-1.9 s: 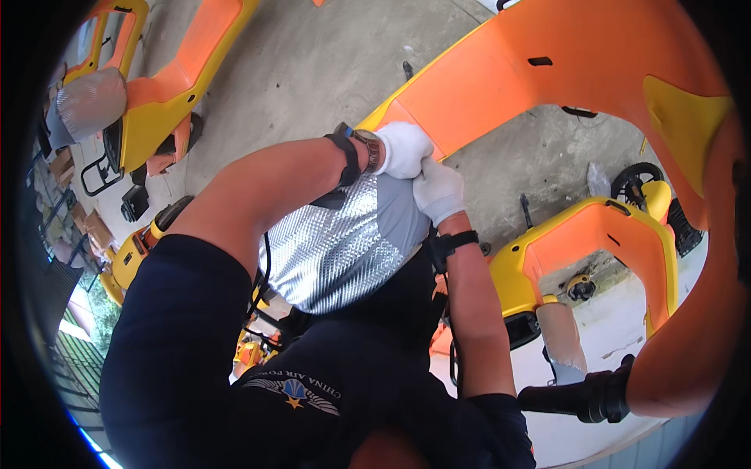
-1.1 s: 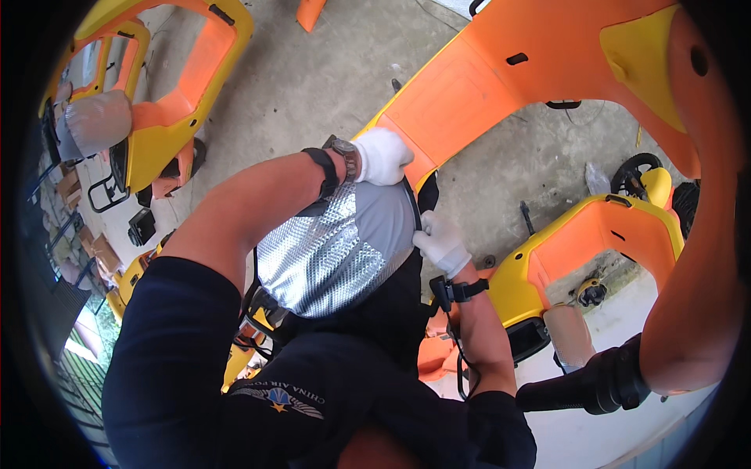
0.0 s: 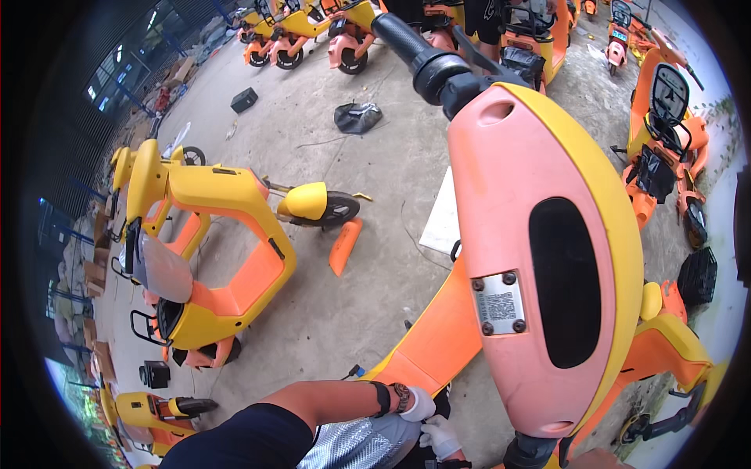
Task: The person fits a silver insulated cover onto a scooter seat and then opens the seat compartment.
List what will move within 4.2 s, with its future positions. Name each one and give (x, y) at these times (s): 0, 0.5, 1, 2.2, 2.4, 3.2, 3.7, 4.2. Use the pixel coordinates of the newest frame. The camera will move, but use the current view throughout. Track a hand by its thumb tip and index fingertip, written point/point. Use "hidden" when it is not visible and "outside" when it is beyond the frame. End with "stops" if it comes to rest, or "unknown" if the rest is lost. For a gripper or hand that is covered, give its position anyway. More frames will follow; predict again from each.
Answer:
left hand: (422, 417)/(422, 416) (419, 423)/(419, 419) (424, 429)/(427, 424) (350, 398)/(344, 392) (347, 394)/(343, 394) (341, 416)/(343, 419) (335, 415)/(340, 415) (335, 414)/(338, 417)
right hand: (426, 426)/(428, 424) (424, 429)/(423, 428) (418, 438)/(423, 433) (426, 405)/(421, 406) (420, 391)/(417, 395) (396, 390)/(402, 394) (378, 385)/(383, 388) (379, 388)/(386, 390)

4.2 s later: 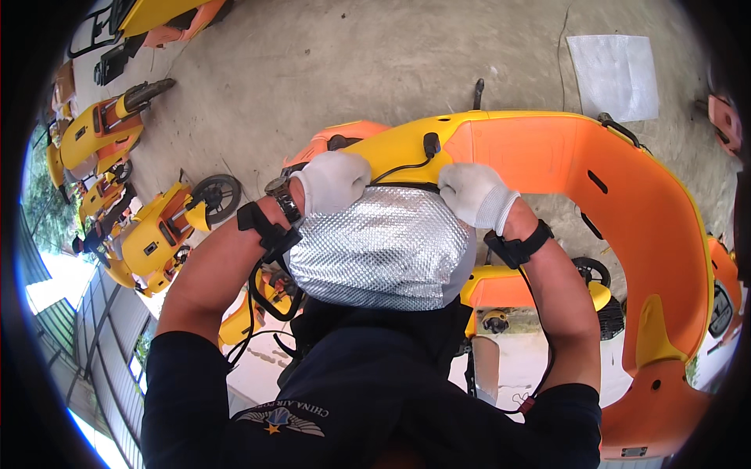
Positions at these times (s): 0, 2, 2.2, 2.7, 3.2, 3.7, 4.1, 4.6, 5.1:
silver insulated seat cover: (380, 246) (386, 258) (405, 252) (400, 262) (390, 248) (396, 245) (396, 244) (390, 241) (397, 256)
left hand: (362, 184)/(361, 184) (407, 206)/(403, 195) (409, 201)/(400, 191) (425, 194)/(409, 187) (422, 177)/(403, 173) (424, 176)/(408, 175) (424, 178)/(412, 177) (426, 167)/(413, 161) (458, 210)/(448, 203)
right hand: (449, 190)/(451, 192) (437, 190)/(427, 182) (442, 206)/(433, 196) (422, 193)/(428, 185) (425, 178)/(429, 176) (443, 194)/(449, 198) (460, 212)/(464, 223) (454, 187)/(453, 200) (466, 225)/(462, 241)

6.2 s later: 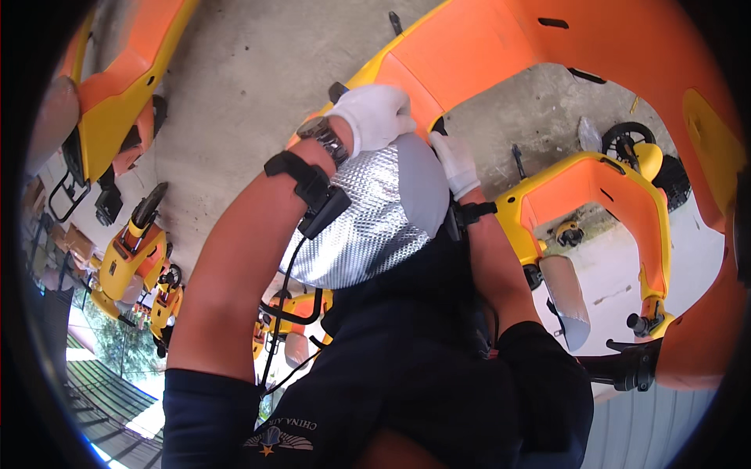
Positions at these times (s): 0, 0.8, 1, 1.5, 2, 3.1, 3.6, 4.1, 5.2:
silver insulated seat cover: (370, 211) (321, 316) (327, 316) (342, 393) (365, 360) (506, 244) (446, 318) stops
hinged scooter seat: (370, 211) (349, 211) (348, 215) (349, 276) (356, 316) (469, 167) (468, 217) stops
left hand: (408, 127)/(395, 119) (267, 199)/(282, 196) (269, 198)/(274, 196) (292, 236)/(272, 206) (275, 260)/(268, 226) (343, 248)/(321, 165) (404, 209)/(398, 191) (418, 199)/(423, 183) (432, 194)/(435, 173)
right hand: (430, 143)/(434, 151) (453, 168)/(451, 154) (449, 172)/(444, 154) (449, 189)/(470, 152) (485, 149)/(497, 116) (522, 169)/(516, 147) (480, 170)/(457, 169) (423, 209)/(438, 189) (412, 76)/(435, 61)

